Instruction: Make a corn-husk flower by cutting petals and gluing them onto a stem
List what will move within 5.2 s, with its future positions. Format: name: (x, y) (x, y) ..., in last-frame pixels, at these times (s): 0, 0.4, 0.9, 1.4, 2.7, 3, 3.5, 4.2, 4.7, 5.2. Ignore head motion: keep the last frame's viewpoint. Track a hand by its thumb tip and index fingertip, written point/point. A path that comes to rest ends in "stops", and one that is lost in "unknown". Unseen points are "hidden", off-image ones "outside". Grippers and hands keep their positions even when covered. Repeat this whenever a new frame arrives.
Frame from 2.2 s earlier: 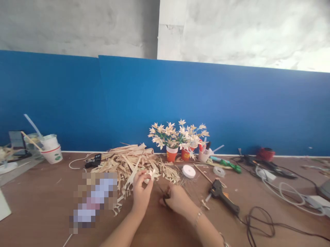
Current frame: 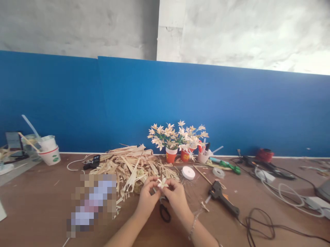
small corn-husk flower: (162, 183) (164, 182) (162, 184) (161, 184) (158, 181) (157, 181) (161, 185) (181, 176) (179, 177) (175, 175)
left hand: (163, 188)/(162, 189) (163, 188)/(162, 186) (160, 189)/(160, 190) (162, 187)/(161, 192) (159, 185)/(158, 186) (159, 185)/(159, 186) (160, 187)/(162, 188) (156, 185)/(158, 186) (158, 187)/(160, 188) (154, 183)/(158, 186)
right hand: (162, 187)/(165, 189) (164, 186)/(165, 188) (159, 189)/(162, 189) (161, 189)/(165, 191) (169, 181)/(165, 183) (173, 184)/(175, 192) (165, 182)/(168, 191) (184, 176)/(182, 180) (184, 177)/(182, 181) (174, 181)/(171, 183)

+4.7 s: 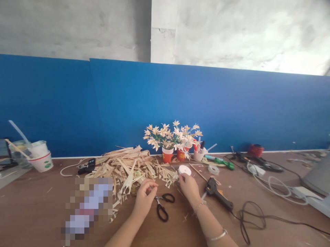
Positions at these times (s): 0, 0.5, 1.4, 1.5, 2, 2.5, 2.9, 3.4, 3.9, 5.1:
black-handled scissors: (162, 204) (162, 204) (162, 193) (163, 193) (166, 194) (157, 196) (157, 197) (164, 192) (171, 183) (166, 185)
tapered corn-husk strip: (129, 176) (129, 176) (130, 166) (128, 165) (137, 177) (143, 178) (143, 178) (142, 180) (153, 183) (152, 184)
left hand: (155, 187)/(157, 188) (151, 184)/(155, 186) (129, 171)/(129, 171) (129, 169)/(129, 170) (138, 174)/(137, 176) (141, 177)/(145, 183) (142, 177)/(146, 184) (147, 179)/(147, 186) (156, 184)/(153, 191) (155, 184)/(155, 188)
right hand: (181, 176)/(179, 180) (171, 180)/(168, 183) (170, 199)/(166, 194) (170, 199)/(167, 195) (156, 192)/(160, 191) (148, 195)/(150, 196) (146, 195)/(151, 195) (152, 186)/(156, 187) (159, 182)/(163, 178) (157, 188)/(159, 181)

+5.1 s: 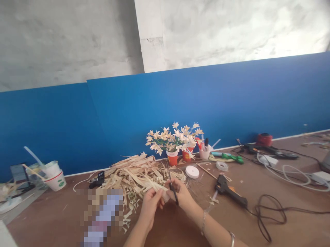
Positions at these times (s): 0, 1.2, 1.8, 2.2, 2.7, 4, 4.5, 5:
black-handled scissors: (173, 188) (173, 188) (174, 187) (170, 198) (167, 202) (170, 200) (171, 201) (173, 203)
tapered corn-husk strip: (160, 189) (161, 189) (159, 190) (147, 185) (147, 185) (148, 187) (150, 190) (151, 193)
left hand: (163, 189)/(164, 193) (165, 193)/(164, 193) (161, 185)/(162, 191) (149, 182)/(151, 186) (148, 182)/(151, 186) (149, 181)/(149, 187) (151, 181)/(153, 189) (153, 183)/(155, 191)
right hand: (166, 193)/(167, 185) (168, 192)/(168, 184) (165, 189)/(168, 185) (161, 197)/(163, 198) (158, 201)/(162, 203) (162, 204)/(167, 205) (166, 208)/(171, 208) (168, 212)/(173, 211)

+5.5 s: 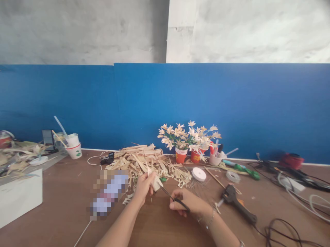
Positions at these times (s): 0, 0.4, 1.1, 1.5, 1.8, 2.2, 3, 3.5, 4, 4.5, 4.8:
tapered corn-husk strip: (155, 181) (155, 181) (155, 181) (154, 179) (153, 177) (151, 175) (151, 176) (153, 176) (155, 176) stops
left hand: (155, 172)/(156, 180) (157, 173)/(158, 181) (157, 172)/(156, 182) (156, 172)/(155, 182) (154, 171)/(155, 179) (153, 171)/(153, 176) (156, 172)/(155, 175) (156, 173)/(155, 177) (159, 176)/(159, 180) stops
right hand: (169, 207)/(172, 206) (168, 209)/(173, 207) (168, 210)/(172, 208) (167, 210)/(172, 206) (166, 207)/(171, 205) (164, 204)/(170, 202) (162, 200)/(169, 200) (171, 201)/(175, 202) (172, 204)/(175, 203) stops

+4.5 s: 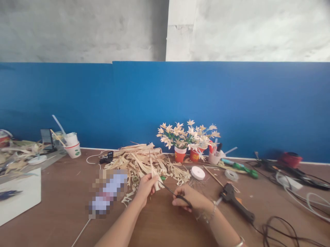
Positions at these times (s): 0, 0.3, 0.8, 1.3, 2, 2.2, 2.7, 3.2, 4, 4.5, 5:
left hand: (159, 176)/(159, 180) (158, 174)/(158, 178) (156, 171)/(155, 175) (155, 171)/(155, 174) (156, 171)/(155, 175) (156, 171)/(155, 174) (158, 171)/(157, 175) (159, 174)/(158, 179) (156, 171)/(156, 176) stops
right hand: (172, 203)/(176, 203) (172, 202)/(176, 202) (164, 198)/(168, 200) (163, 196)/(167, 198) (164, 197)/(170, 199) (165, 198)/(170, 200) (166, 201)/(173, 202) (168, 205)/(174, 206) (166, 207)/(171, 206) (167, 208)/(172, 206) (166, 205)/(172, 205)

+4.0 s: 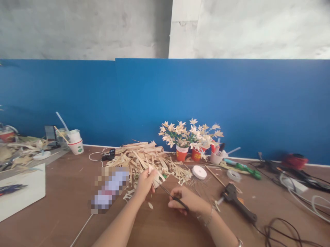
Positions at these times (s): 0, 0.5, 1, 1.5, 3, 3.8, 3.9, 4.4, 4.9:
left hand: (157, 169)/(157, 175) (158, 169)/(157, 174) (156, 168)/(156, 172) (156, 168)/(155, 171) (156, 169)/(155, 173) (160, 171)/(158, 176) (160, 171)/(159, 176) (163, 175)/(162, 179) (162, 175)/(160, 180)
right hand: (168, 205)/(172, 204) (168, 206)/(173, 204) (167, 203)/(173, 203) (166, 200)/(173, 199) (166, 199)/(172, 199) (175, 203)/(178, 202) (174, 203)/(177, 202) (174, 204)/(176, 203) (175, 201)/(178, 201)

